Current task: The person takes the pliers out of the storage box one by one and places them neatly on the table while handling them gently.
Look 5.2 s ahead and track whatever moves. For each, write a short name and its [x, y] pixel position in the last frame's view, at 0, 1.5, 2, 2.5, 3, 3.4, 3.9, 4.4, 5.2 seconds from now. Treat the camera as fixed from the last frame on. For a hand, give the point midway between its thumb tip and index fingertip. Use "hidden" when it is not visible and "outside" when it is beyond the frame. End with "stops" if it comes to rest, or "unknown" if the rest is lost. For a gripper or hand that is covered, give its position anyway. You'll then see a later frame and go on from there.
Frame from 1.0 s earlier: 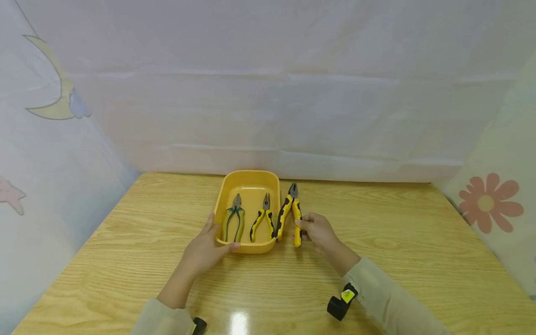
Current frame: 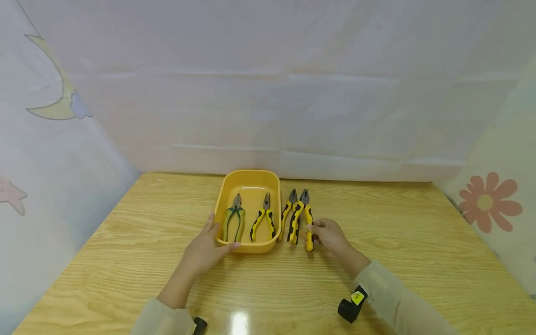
yellow and black combination pliers: [302, 213] [314, 215] [313, 216] [312, 215] stops
right hand: [315, 228] [328, 229] [327, 228] [326, 227] [325, 226] [325, 228] [325, 229] [326, 229] [316, 221]

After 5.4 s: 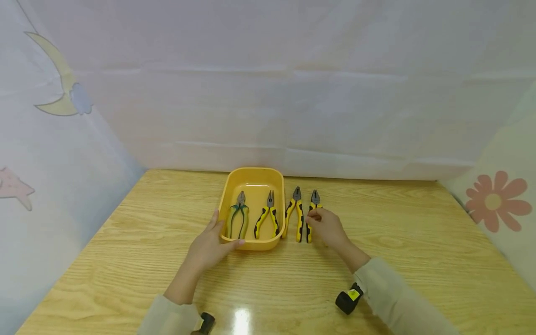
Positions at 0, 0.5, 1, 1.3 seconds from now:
right hand: [312, 218] [296, 216] [288, 215] [285, 215]

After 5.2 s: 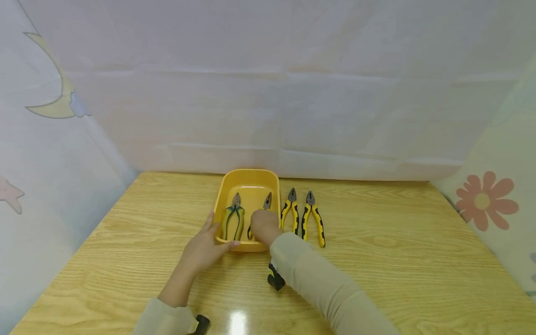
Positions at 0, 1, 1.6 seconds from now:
yellow and black needle-nose pliers: [264, 211] [255, 213] [251, 214]
right hand: [263, 229] [262, 218] [261, 216]

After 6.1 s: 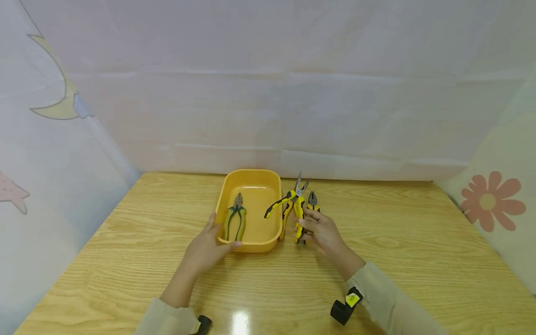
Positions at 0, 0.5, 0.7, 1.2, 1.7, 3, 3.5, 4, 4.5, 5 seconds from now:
yellow and black needle-nose pliers: [294, 200] [300, 202] [304, 204] [311, 206] [319, 209] [339, 216] [346, 221] [350, 223] [350, 223] [345, 221]
right hand: [307, 214] [315, 216] [317, 218] [323, 220] [334, 222] [355, 228] [364, 234] [367, 237] [366, 236] [361, 233]

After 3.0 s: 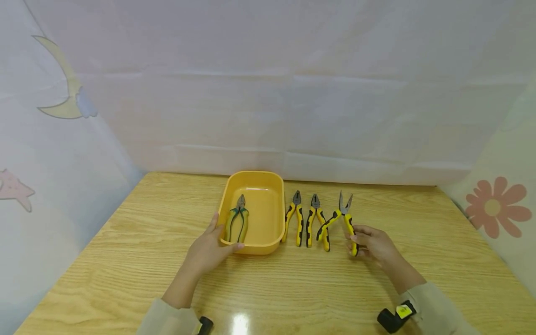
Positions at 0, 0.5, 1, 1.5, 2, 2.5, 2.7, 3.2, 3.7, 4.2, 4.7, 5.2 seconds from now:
yellow and black needle-nose pliers: [343, 219] [349, 224] [354, 227] [353, 226] [348, 224] stops
right hand: [358, 231] [367, 238] [370, 241] [369, 239] [364, 236] [364, 236] [365, 236] [364, 236] [365, 238] [363, 239] [362, 231] [343, 226]

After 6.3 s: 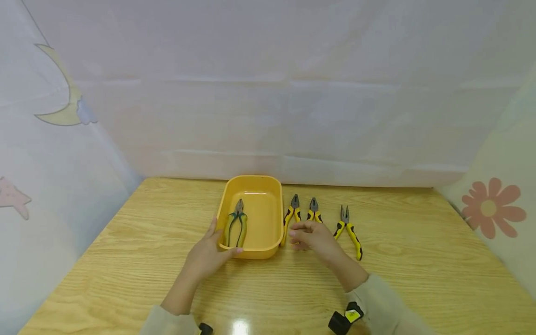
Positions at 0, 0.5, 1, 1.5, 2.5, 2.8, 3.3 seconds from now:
right hand: [296, 231] [284, 228] [274, 227] [267, 225] [253, 225] [251, 224] [247, 229]

